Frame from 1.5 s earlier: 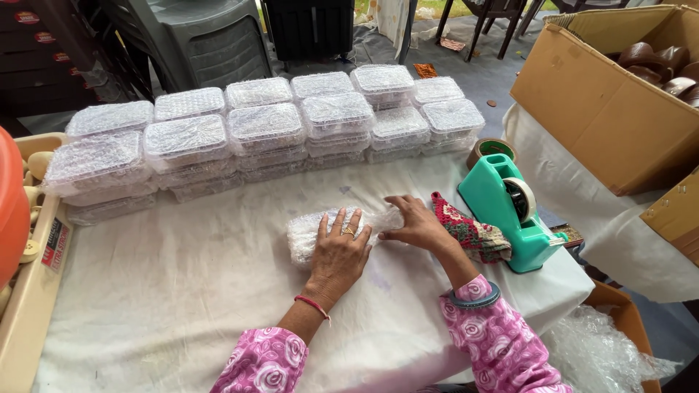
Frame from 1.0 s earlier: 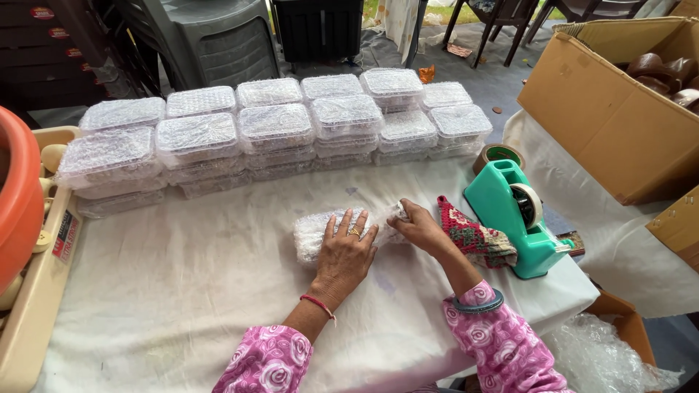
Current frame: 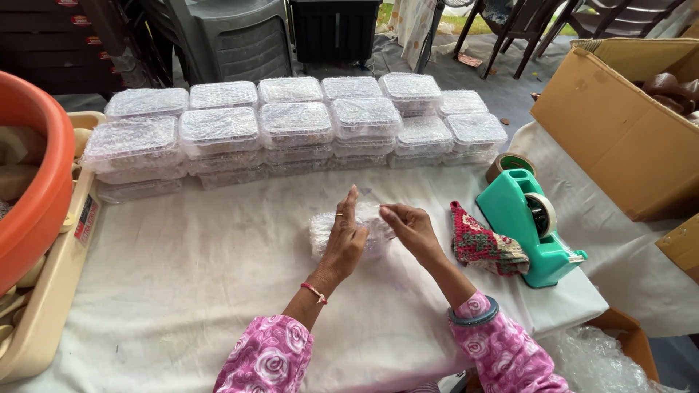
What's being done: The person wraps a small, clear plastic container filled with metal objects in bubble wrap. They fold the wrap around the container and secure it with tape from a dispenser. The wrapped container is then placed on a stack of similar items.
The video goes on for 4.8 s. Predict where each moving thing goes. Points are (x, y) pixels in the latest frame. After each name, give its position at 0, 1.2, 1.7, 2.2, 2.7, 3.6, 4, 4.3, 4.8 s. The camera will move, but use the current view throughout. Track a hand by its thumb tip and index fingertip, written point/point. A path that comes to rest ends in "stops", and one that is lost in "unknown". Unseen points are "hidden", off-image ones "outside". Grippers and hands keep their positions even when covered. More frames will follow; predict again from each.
bubble-wrapped clear plastic container: (349, 233) (349, 232) (349, 235) (349, 235) (347, 233) (348, 232) (343, 230) (342, 232) (333, 234)
left hand: (365, 226)/(352, 185) (359, 232)/(355, 208) (359, 232)/(359, 199) (359, 232)/(355, 218) (357, 234)/(352, 219) (348, 238)/(348, 235) (356, 241)/(348, 215) (342, 221)/(334, 194) (322, 232)/(320, 222)
right hand: (385, 213)/(381, 207) (376, 216)/(372, 202) (369, 212)/(364, 214) (362, 216)/(360, 209) (360, 238)/(355, 215) (358, 240)/(353, 215) (357, 237)/(351, 210) (356, 236)/(350, 205) (352, 234)/(346, 207)

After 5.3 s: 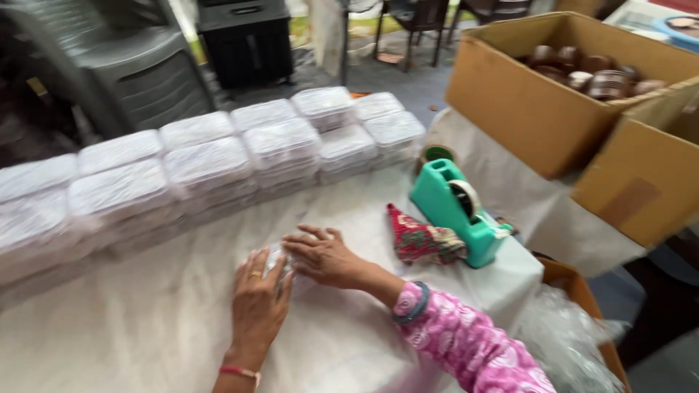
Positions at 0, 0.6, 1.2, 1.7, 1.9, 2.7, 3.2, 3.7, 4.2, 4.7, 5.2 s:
strip of clear tape: hidden hidden hidden hidden hidden (493, 225) (499, 217) (504, 246) (506, 256) (305, 251) (289, 257)
left hand: (291, 274)/(282, 253) (294, 275)/(285, 257) (292, 276)/(287, 263) (298, 281)/(293, 268) (296, 280)/(292, 266) (297, 281)/(290, 265) (296, 283)/(289, 266) (295, 284)/(289, 267) (294, 284)/(288, 267) (292, 284)/(285, 265) (298, 285)/(291, 267)
right hand: (296, 269)/(286, 244) (295, 258)/(293, 237) (313, 249)/(307, 226) (522, 218)/(523, 213) (514, 225)/(511, 225) (495, 220)/(494, 227) (510, 217)/(507, 221) (510, 250)/(508, 251) (504, 265)/(506, 261) (305, 249)/(310, 250) (286, 254)/(297, 252)

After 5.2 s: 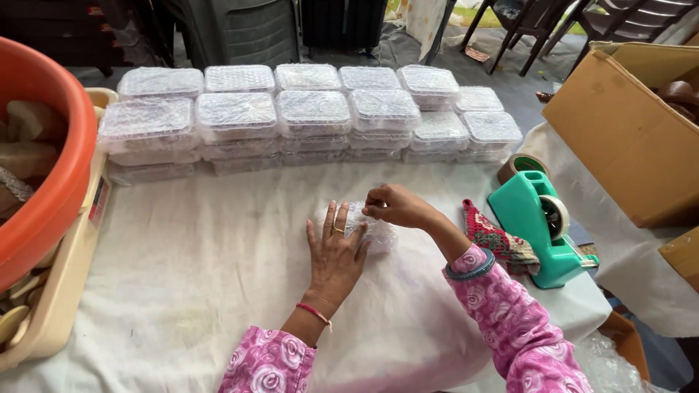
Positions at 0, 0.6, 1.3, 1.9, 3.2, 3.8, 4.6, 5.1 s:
left hand: (368, 243)/(363, 224) (365, 241)/(362, 220) (369, 244)/(363, 226) (366, 239)/(362, 224) (353, 226)/(344, 217) (338, 225)/(322, 205) (343, 222)/(323, 202) (338, 230)/(312, 199)
right hand: (363, 211)/(371, 213) (360, 216)/(369, 214) (358, 204)/(373, 205) (353, 211)/(360, 210) (395, 200)/(397, 194) (385, 221)/(391, 197) (403, 237)/(396, 214) (394, 243)/(387, 222)

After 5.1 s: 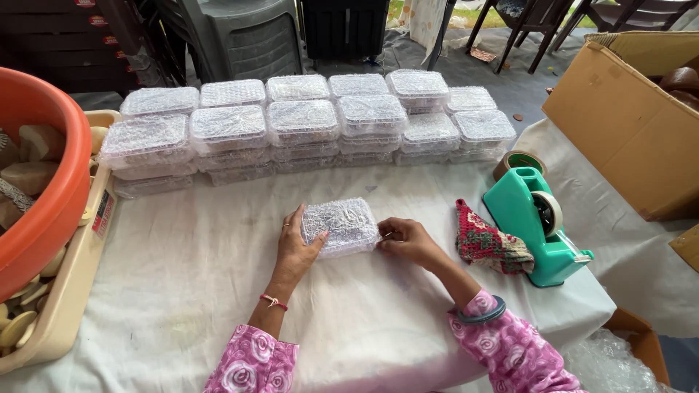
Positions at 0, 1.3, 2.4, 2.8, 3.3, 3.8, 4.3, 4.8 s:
left hand: (327, 233)/(301, 204) (333, 239)/(303, 200) (337, 248)/(310, 205) (331, 246)/(313, 208) (328, 250)/(314, 210) (332, 249)/(316, 209) (330, 247)/(315, 209) (327, 244)/(313, 208)
right hand: (383, 244)/(376, 224) (362, 236)/(365, 202) (367, 235)/(360, 206) stops

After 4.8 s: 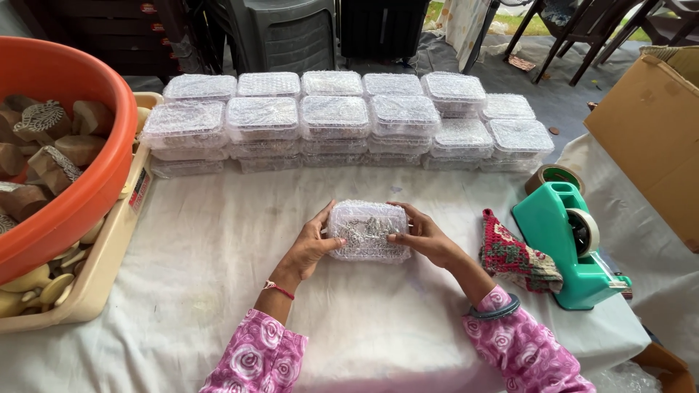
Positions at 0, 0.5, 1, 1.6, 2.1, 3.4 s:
bubble-wrapped clear plastic container: (368, 230) (369, 230) (367, 232) (368, 232) (385, 211) (376, 203)
left hand: (346, 242)/(336, 203) (349, 239)/(340, 203) (344, 218)/(344, 214) (345, 217)/(344, 214) (351, 222)/(357, 215) (355, 222)/(348, 214)
right hand: (391, 238)/(386, 205) (386, 237)/(386, 207) (387, 233)/(389, 206) (389, 225)/(386, 211) (411, 206)/(406, 196) (405, 209)/(399, 202)

